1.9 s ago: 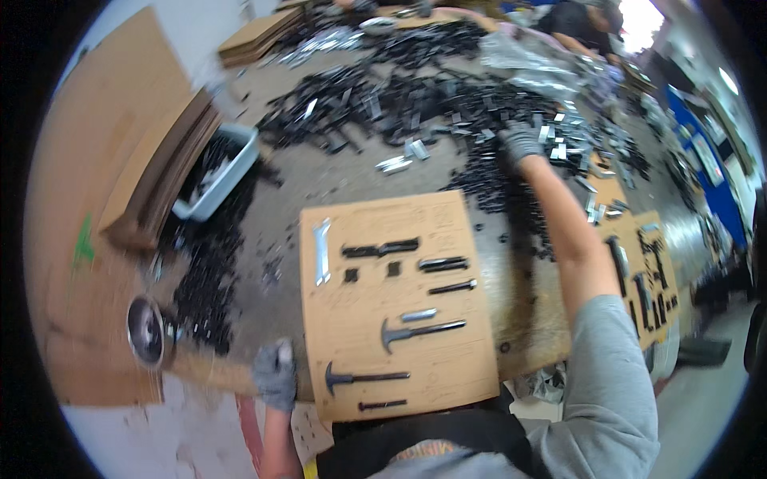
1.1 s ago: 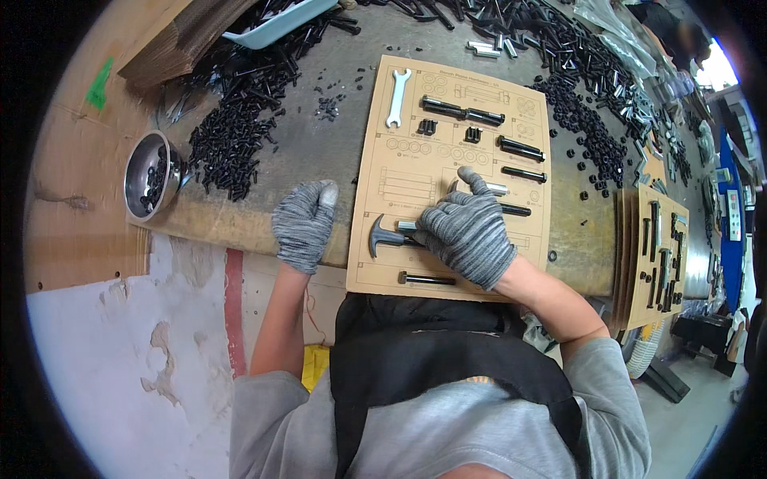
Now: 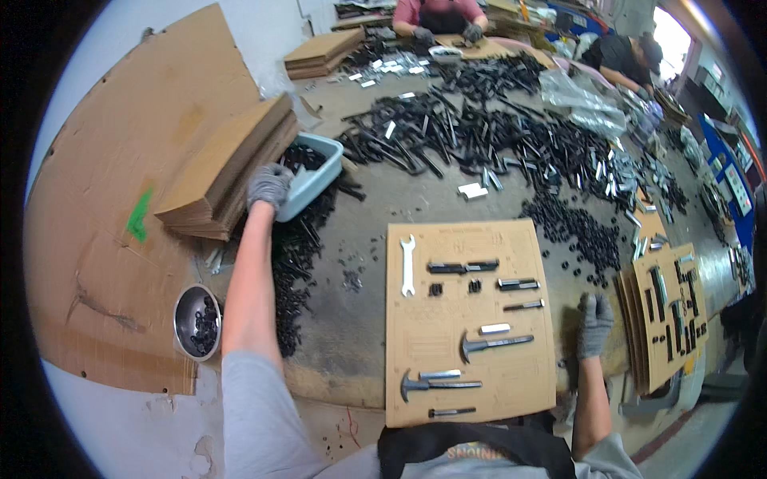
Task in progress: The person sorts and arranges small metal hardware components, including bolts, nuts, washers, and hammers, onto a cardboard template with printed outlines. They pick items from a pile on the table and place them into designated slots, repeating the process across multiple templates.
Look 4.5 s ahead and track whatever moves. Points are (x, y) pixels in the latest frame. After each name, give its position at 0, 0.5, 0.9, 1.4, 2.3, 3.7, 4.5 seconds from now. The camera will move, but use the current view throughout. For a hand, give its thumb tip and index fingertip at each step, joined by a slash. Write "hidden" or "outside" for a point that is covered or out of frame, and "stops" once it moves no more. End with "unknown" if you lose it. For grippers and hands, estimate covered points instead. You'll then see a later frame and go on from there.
long black bolt: hidden (522, 317) (504, 369) (512, 369) stops
steel bowl of washers: (198, 322) (198, 322) (198, 322) (198, 322) (198, 322) (208, 332) (246, 344)
left hand: (289, 175)/(286, 173) (502, 363)/(510, 349) (481, 371)/(479, 360) (268, 316)/(261, 304) (304, 305)/(274, 298) (235, 361)/(226, 352) (256, 351)/(250, 341)
right hand: (589, 295)/(583, 300) (524, 320)/(507, 319) (509, 374)/(512, 361) (550, 356)/(549, 343) (580, 319)/(578, 312) (573, 318)/(572, 313) (574, 318)/(572, 311)

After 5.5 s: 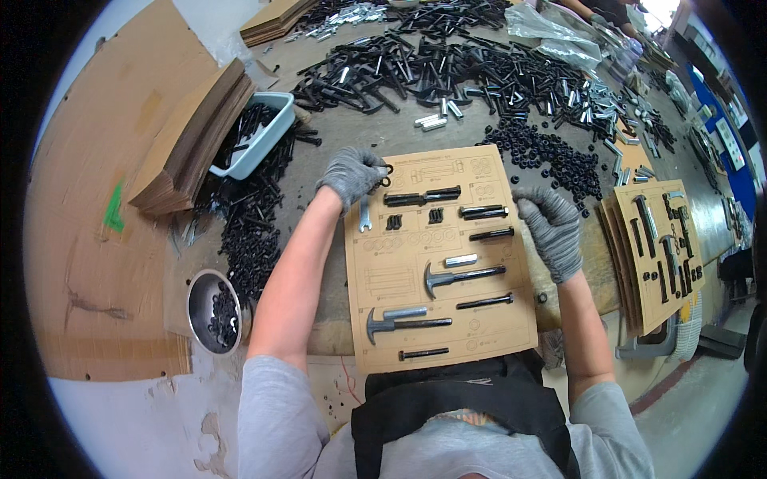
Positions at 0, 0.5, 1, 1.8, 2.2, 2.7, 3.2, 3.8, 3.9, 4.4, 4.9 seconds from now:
large flat washer: hidden hidden hidden hidden hidden hidden hidden hidden hidden (441, 292) (443, 263)
left hand: (384, 172)/(383, 173) (383, 168)/(384, 164) (384, 167)/(381, 162) (381, 170)/(383, 160) (437, 237)/(440, 221) (203, 281)/(204, 274) (230, 296)/(226, 290) (227, 281)/(233, 284) (239, 276)/(246, 279) (433, 288)/(437, 293) (371, 189)/(373, 176)
right hand: (521, 203)/(517, 194) (478, 175)/(475, 167) (407, 176)/(407, 170) (408, 174)/(411, 171) (451, 183)/(451, 177) (544, 223)/(539, 215) (532, 231)/(527, 220) (523, 237)/(518, 230) (513, 236)/(509, 230) (445, 292)/(443, 284) (433, 234)/(436, 230)

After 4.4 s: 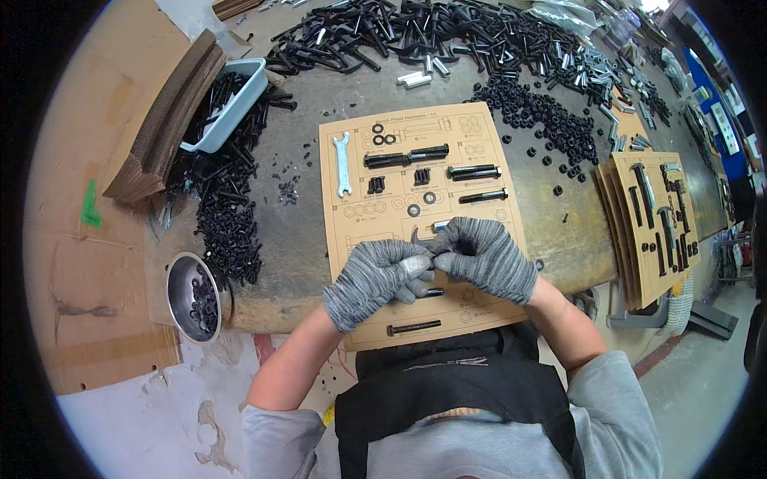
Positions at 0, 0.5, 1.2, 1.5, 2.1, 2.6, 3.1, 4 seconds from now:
large flat washer: (431, 259) (432, 227) (432, 190) stops
left hand: (422, 255)/(427, 260) (351, 149)/(353, 136) (367, 140)/(364, 134) (361, 135)/(357, 128) (374, 141)/(370, 132) (372, 144)/(367, 136) (388, 202)/(386, 193) (396, 220)/(395, 205)
right hand: (436, 259)/(434, 250) (420, 196)/(423, 191) (408, 132)/(402, 130) (390, 134)/(385, 129) (391, 136)/(392, 133) (383, 139)/(387, 134) (428, 208)/(422, 196) (433, 226)/(430, 203)

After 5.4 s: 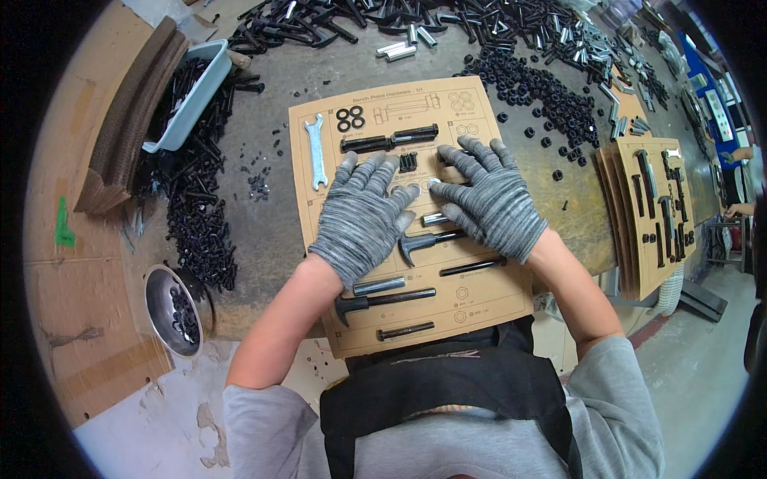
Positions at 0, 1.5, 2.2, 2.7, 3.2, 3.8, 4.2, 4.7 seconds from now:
left hand: (408, 215)/(408, 189) (279, 231)/(280, 206) (264, 230)/(266, 213) (272, 242)/(267, 228) (279, 237)/(277, 223) stops
right hand: (443, 207)/(440, 182) (539, 220)/(534, 189) (548, 176)/(552, 164) (550, 158)/(561, 145) (480, 287)/(481, 271) (464, 323)/(471, 307) (546, 151)/(551, 136) (506, 207)/(504, 199)

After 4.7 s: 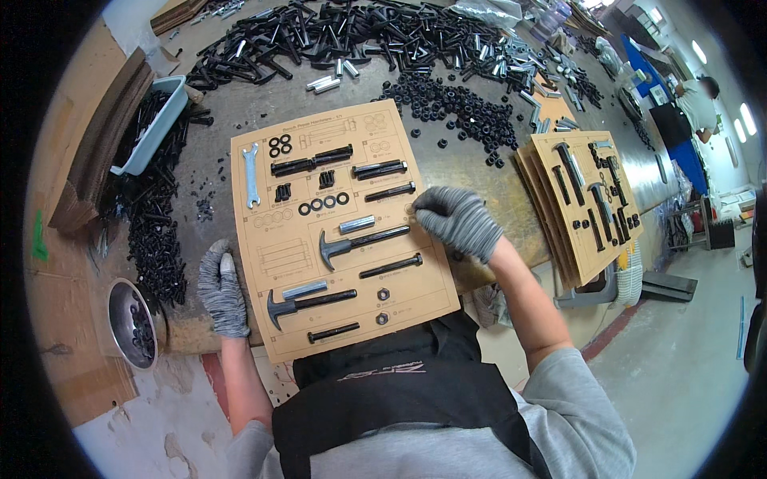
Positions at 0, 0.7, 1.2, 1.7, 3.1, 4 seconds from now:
left hand: (225, 258)/(224, 246) (221, 262)/(221, 250) (223, 261)/(222, 250) (225, 261)/(224, 249) (217, 256)/(217, 246) (461, 187)/(459, 167)
right hand: (421, 213)/(420, 206) (465, 174)/(466, 168) (475, 170)/(481, 165) (481, 170)/(482, 165) (413, 137)/(424, 132) (472, 191)/(477, 179)

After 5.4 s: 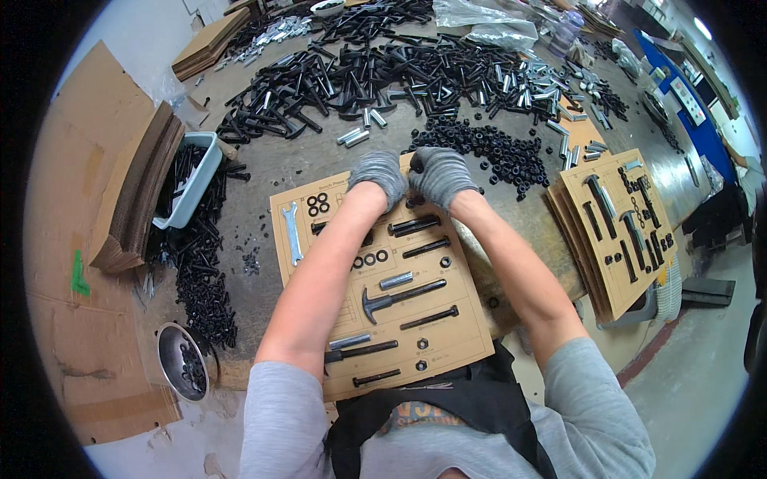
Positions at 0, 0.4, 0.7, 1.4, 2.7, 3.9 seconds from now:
left hand: (400, 180)/(390, 172) (399, 188)/(392, 167) (399, 191)/(394, 169) (404, 191)/(397, 165) (473, 222)/(468, 204) (478, 214)/(470, 204)
right hand: (413, 174)/(419, 165) (418, 180)/(414, 170) (418, 181)/(414, 166) (418, 180)/(416, 167) (523, 233)/(523, 224) (498, 280)/(502, 269)

